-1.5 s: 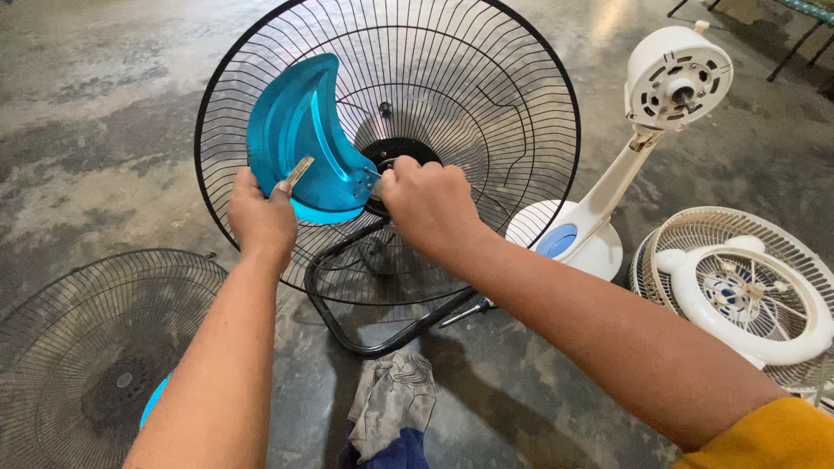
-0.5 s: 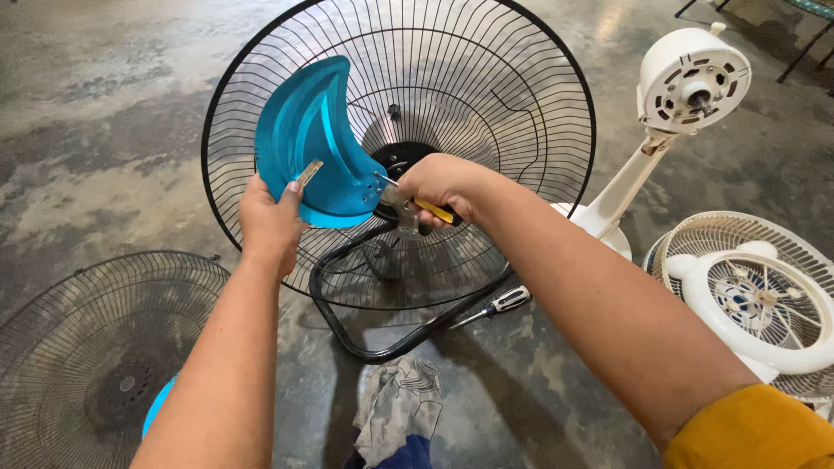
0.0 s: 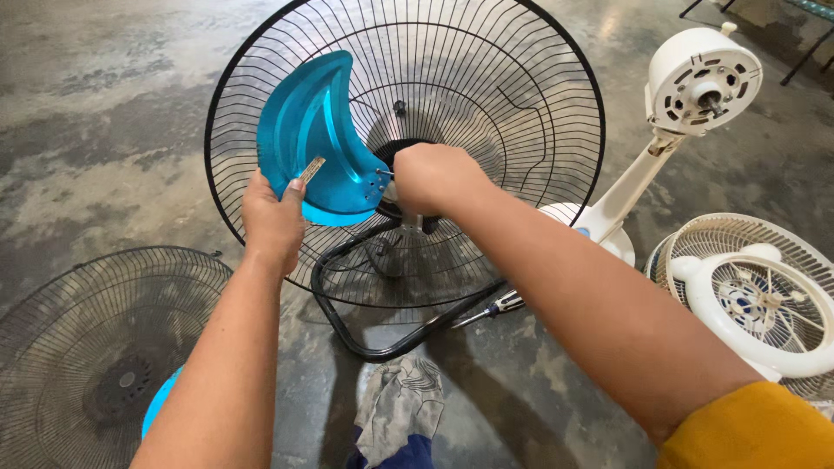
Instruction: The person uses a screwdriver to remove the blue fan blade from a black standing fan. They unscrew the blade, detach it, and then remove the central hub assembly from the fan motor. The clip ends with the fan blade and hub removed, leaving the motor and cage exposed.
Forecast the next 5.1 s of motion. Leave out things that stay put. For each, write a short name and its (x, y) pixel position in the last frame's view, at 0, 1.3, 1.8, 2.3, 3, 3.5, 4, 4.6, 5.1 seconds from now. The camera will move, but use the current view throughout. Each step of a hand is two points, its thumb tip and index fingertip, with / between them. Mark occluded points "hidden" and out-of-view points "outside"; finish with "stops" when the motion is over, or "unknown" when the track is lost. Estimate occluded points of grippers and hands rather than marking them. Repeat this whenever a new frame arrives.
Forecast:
yellow and black screwdriver: (387, 173) (425, 206) (431, 200) (397, 177) (385, 172) (419, 186) (419, 174) (399, 175) (415, 181)
left hand: (301, 180)/(293, 163) (307, 182)/(302, 167) (303, 181)/(298, 162) (304, 181)/(300, 163) (303, 184)/(296, 169) (304, 186)/(300, 169) (304, 188)/(299, 174) (304, 189)/(298, 175) (327, 188)/(318, 174)
right hand: (416, 213)/(420, 198) (409, 184)/(403, 199) (423, 188)/(422, 198) (399, 191)/(428, 199) (403, 195)/(407, 196) (441, 210)/(446, 209) (430, 179)/(430, 179) (419, 206)/(412, 190) (431, 195)/(425, 174)

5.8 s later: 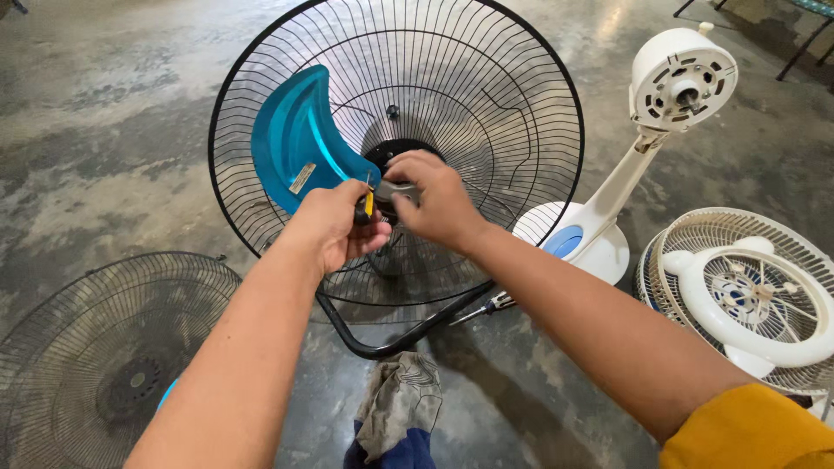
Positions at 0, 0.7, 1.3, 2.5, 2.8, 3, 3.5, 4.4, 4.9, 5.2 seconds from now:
yellow and black screwdriver: (369, 202) (362, 184) (350, 194) (352, 194) (347, 195) (351, 193) stops
left hand: (366, 183)/(376, 207) (347, 209)/(343, 203) (349, 203)/(333, 197) (346, 198)/(333, 190) (343, 205)/(331, 203) (344, 196)/(332, 198) (355, 207)/(348, 218) (351, 207)/(354, 226) (355, 209)/(352, 222) (356, 196)/(354, 221)
right hand: (395, 198)/(390, 176) (429, 201)/(431, 168) (428, 209)/(427, 166) (420, 217)/(427, 157) (421, 218)/(430, 157) stops

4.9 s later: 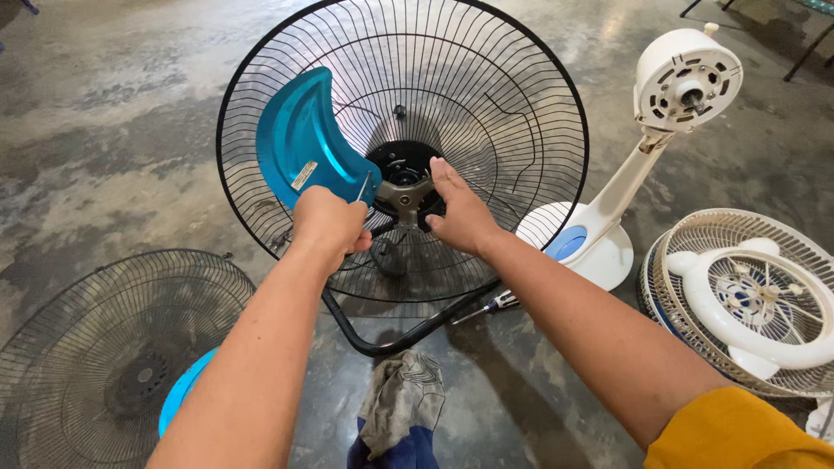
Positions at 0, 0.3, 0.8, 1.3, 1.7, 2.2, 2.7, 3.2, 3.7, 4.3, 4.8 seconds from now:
yellow and black screwdriver: (361, 194) (360, 194) (358, 194) (362, 193) (362, 193) (326, 185) (288, 189) (267, 192) (263, 194) (263, 200) (262, 202)
left hand: (360, 208)/(356, 220) (361, 195)/(358, 219) (355, 201)/(354, 207) (361, 212)/(358, 213) (356, 197)/(360, 213) (344, 196)/(317, 192) (302, 202)/(282, 188) (285, 196)/(254, 190) (285, 201)/(276, 207) (285, 204)/(275, 212) (287, 208)/(276, 214)
right hand: (430, 219)/(435, 157) (429, 221)/(436, 158) (430, 220)/(436, 157) (430, 220)/(437, 156) (430, 221)/(437, 156) (430, 198)/(435, 158) (386, 196)/(382, 182) (374, 179)/(383, 179) (374, 183)/(385, 173) (380, 177)/(386, 186) (373, 180)/(386, 183)

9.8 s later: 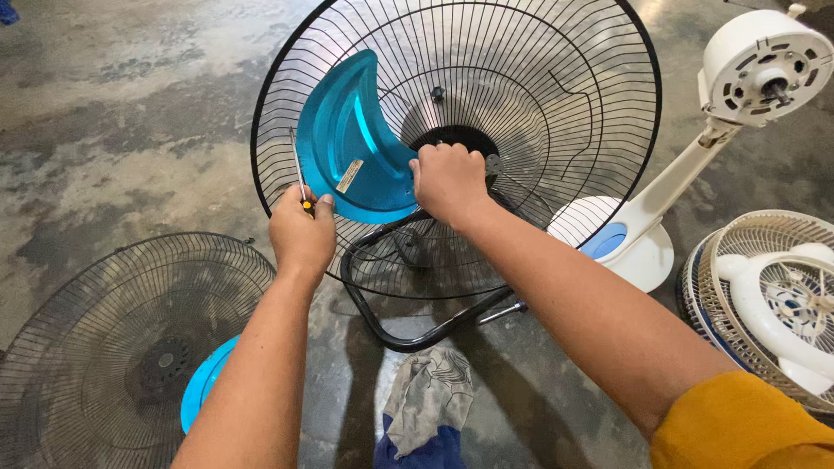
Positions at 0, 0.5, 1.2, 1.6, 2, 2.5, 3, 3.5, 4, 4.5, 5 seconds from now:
yellow and black screwdriver: (302, 190) (302, 191) (302, 190) (303, 190) (302, 191) (304, 191) (303, 190) (302, 191) (304, 192) (306, 188) (404, 167)
blue fan blade with sticker: (351, 139) (351, 139) (351, 139) (352, 138) (352, 140) (352, 140) (351, 139) (350, 141) (350, 141) (351, 146) (373, 191)
left hand: (329, 198)/(317, 205) (328, 199)/(316, 206) (328, 200)/(316, 207) (328, 197)/(315, 205) (329, 198)/(317, 205) (330, 199)/(316, 205) (329, 199)/(316, 205) (329, 200)/(315, 207) (330, 200)/(317, 208) (329, 197)/(312, 187) (418, 173)/(391, 146)
right hand: (413, 165)/(427, 169) (420, 171)/(417, 167) (412, 159)/(423, 165) (424, 173)/(422, 164) (417, 167)/(424, 169) (425, 174)/(425, 179) (422, 171)/(424, 174) (413, 162)/(424, 168) (417, 178)/(422, 162) (435, 171)/(442, 165) (501, 176)/(509, 168)

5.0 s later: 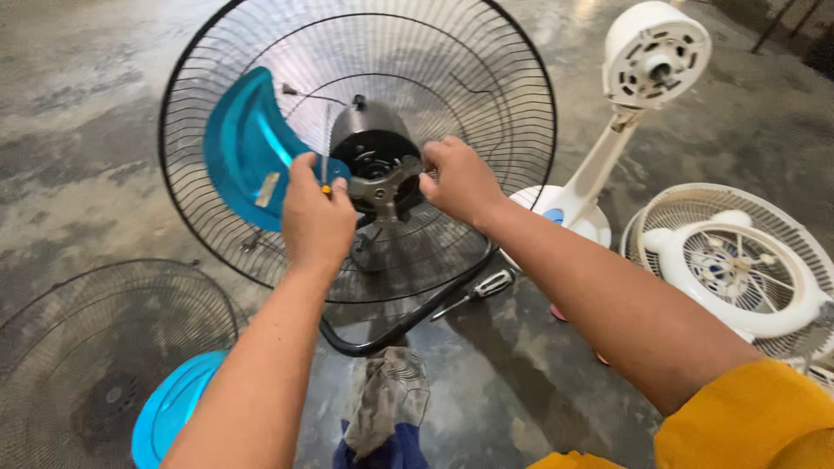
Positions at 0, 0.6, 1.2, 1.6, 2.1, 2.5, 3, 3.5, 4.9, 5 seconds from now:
yellow and black screwdriver: (325, 176) (512, 199) (553, 237) (565, 243) (560, 243) (558, 224) (476, 190) (366, 206) (334, 217) (334, 217)
small metal screw: (427, 173) hidden hidden (590, 269) (592, 268) hidden hidden hidden hidden hidden
left hand: (339, 180)/(309, 156) (515, 214)/(501, 197) (553, 248)/(548, 234) (565, 258)/(560, 243) (559, 258)/(554, 242) (558, 233)/(557, 217) (471, 213)/(471, 191) (370, 221)/(361, 203) (334, 228)/(331, 217) (334, 229)/(333, 218)
right hand: (424, 178)/(431, 169) (571, 225)/(572, 221) (599, 265)/(603, 266) (599, 280)/(600, 276) (601, 268)/(602, 260) (594, 241)/(609, 220) (528, 184)/(549, 155) (414, 193)/(421, 150) (407, 180)/(398, 146) (409, 181)/(400, 147)

